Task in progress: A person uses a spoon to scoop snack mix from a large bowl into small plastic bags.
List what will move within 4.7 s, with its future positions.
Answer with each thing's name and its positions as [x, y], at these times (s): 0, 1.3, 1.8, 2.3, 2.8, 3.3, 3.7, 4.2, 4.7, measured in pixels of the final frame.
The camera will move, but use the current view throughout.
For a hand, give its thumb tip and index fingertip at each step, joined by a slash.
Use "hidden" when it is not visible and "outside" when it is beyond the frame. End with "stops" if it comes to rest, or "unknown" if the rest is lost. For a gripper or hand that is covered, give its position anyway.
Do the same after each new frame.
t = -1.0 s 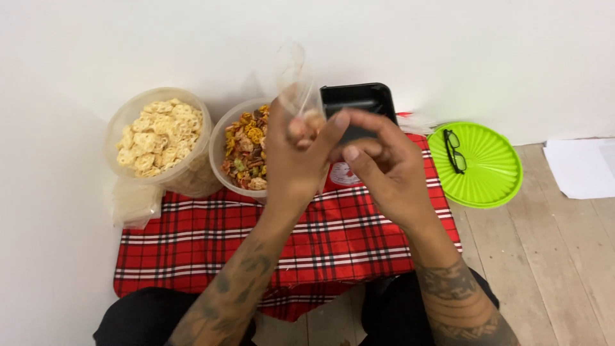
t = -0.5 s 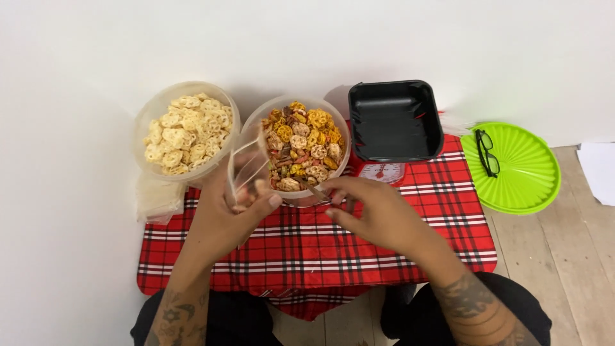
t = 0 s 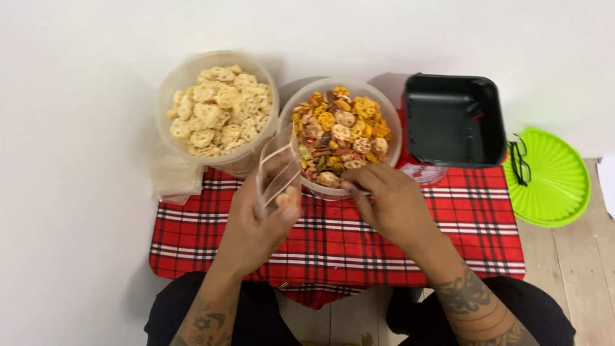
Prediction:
small clear plastic bag with snack mix: [280, 178] [280, 201] [283, 199] [283, 198] [284, 198] [286, 198] [289, 200] stops
metal spoon: [357, 187] [346, 187] [350, 170] [350, 179] [339, 181] [356, 168] [356, 164] [351, 173] [359, 167]
left hand: [317, 214]/[303, 166] [321, 219]/[281, 176] [321, 214]/[276, 177] [320, 214]/[277, 178] [317, 213]/[275, 178] [317, 214]/[276, 179] [319, 220]/[282, 183] [322, 218]/[284, 183] [317, 219]/[279, 181]
right hand: [347, 189]/[340, 178] [352, 189]/[343, 187] [350, 180]/[344, 176] [350, 183]/[346, 177] [339, 187]/[335, 181] [374, 163]/[362, 163] [367, 159]/[361, 158] [352, 175]/[346, 174] [378, 160]/[365, 161]

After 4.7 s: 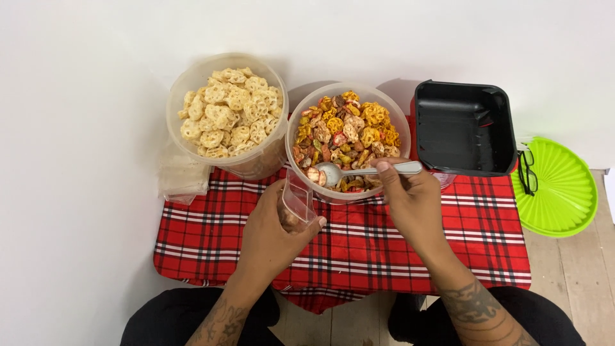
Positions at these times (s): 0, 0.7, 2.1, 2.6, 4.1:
small clear plastic bag with snack mix: [297, 204] [310, 209] [329, 251] [343, 247] [315, 219]
metal spoon: [366, 171] [388, 176] [401, 193] [418, 185] [397, 150]
left hand: [324, 222]/[286, 183] [330, 222]/[302, 189] [341, 228]/[370, 202] [362, 223]/[377, 220] [331, 234]/[317, 207]
right hand: [385, 165]/[372, 165] [413, 160]/[396, 169] [433, 183]/[429, 183] [459, 170]/[452, 170] [435, 156]/[429, 146]

